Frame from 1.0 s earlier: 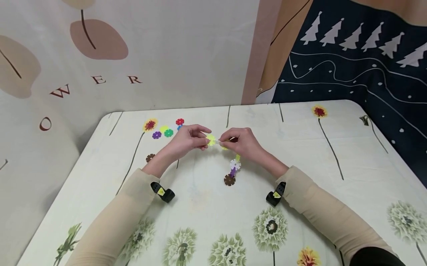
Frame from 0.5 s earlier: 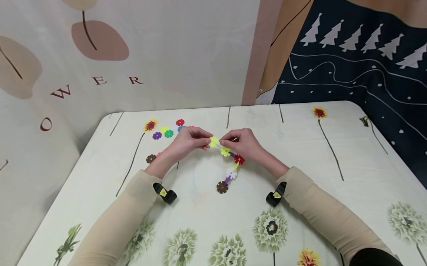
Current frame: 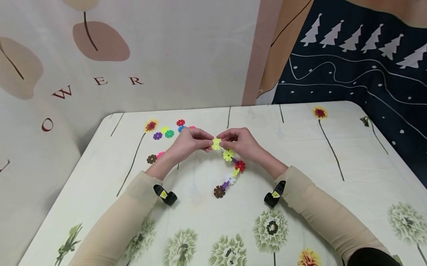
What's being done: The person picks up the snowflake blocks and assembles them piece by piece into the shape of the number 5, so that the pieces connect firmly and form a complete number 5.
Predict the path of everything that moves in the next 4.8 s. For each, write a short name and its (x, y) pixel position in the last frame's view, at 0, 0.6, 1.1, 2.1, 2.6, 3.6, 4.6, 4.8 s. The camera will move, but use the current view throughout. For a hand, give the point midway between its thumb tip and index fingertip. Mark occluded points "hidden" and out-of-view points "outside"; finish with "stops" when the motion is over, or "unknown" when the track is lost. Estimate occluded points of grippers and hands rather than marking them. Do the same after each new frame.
pink snowflake block: (161, 155) (161, 155) (162, 156) (183, 142) (209, 139) (223, 137) stops
left hand: (207, 141) (162, 145) (151, 155) (175, 142) (202, 141) (215, 138) stops
right hand: (213, 141) (226, 136) (231, 135) (232, 136) (233, 136) (228, 136) stops

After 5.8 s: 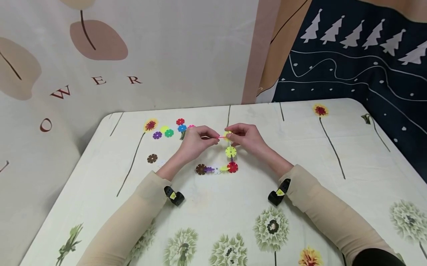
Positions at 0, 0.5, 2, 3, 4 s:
brown snowflake block: (152, 158) (152, 158) (153, 157) (155, 155) (204, 140)
left hand: (213, 139) (212, 139) (146, 157) (149, 151) (197, 138)

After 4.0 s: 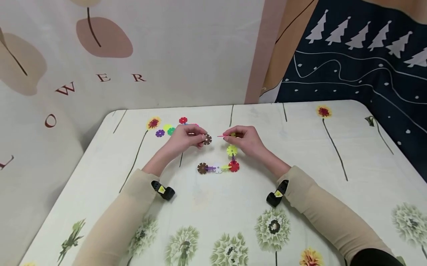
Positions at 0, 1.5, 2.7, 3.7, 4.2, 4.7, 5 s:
white snowflake block: (165, 161) (165, 161) (165, 161) (165, 161) (164, 160) (169, 159) (180, 157)
left hand: (200, 137) (209, 137) (183, 141) (156, 160) (157, 163) (160, 159) (172, 155)
right hand: (218, 137) (217, 139) (218, 139) (212, 140) (211, 143) stops

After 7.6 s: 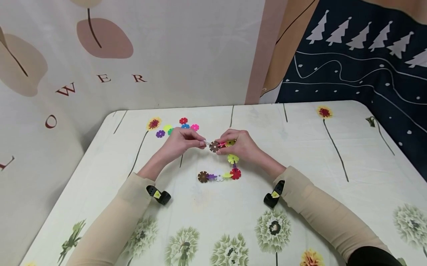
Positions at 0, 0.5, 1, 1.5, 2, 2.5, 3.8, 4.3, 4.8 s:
chain of joined multicolored snowflake blocks: (233, 160) (233, 160) (233, 161) (237, 164) (240, 168) (244, 170) (248, 169) stops
brown snowflake block: (214, 146) (213, 148) (214, 147) (214, 146) (215, 151) (215, 153) (219, 154) stops
purple snowflake block: (160, 134) (160, 134) (160, 134) (160, 134) (160, 134) (160, 134) (161, 140) (178, 152) (194, 149)
left hand: (199, 143) (199, 144) (199, 145) (198, 146) (199, 148) (198, 151) (157, 141) (170, 149) (186, 147)

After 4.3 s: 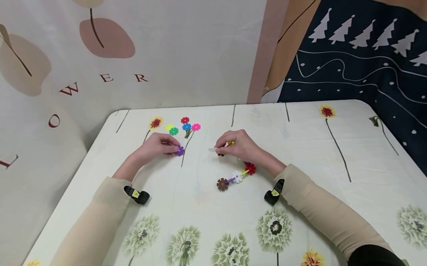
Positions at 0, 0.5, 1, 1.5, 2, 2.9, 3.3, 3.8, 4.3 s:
brown snowflake block: (221, 154) (221, 153) (221, 153) (221, 153) (221, 153) (222, 152) (222, 151) (224, 145) (225, 145)
purple snowflake block: (179, 151) (195, 148) (203, 148) (205, 148) (207, 147) (208, 148) stops
left hand: (172, 148) (187, 146) (195, 146) (198, 146) stops

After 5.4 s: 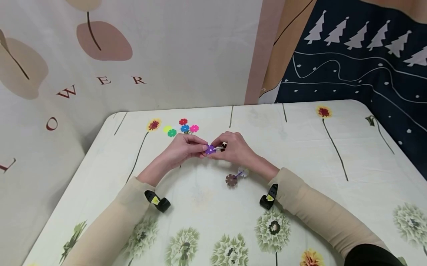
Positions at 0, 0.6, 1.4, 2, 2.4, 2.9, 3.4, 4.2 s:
green snowflake block: (172, 133) (172, 133) (173, 132) (178, 139) (191, 145) (201, 150) (205, 152) (207, 152)
left hand: (201, 146) (170, 130) (165, 130) (170, 138) (183, 144) (193, 149) (196, 151) (198, 153)

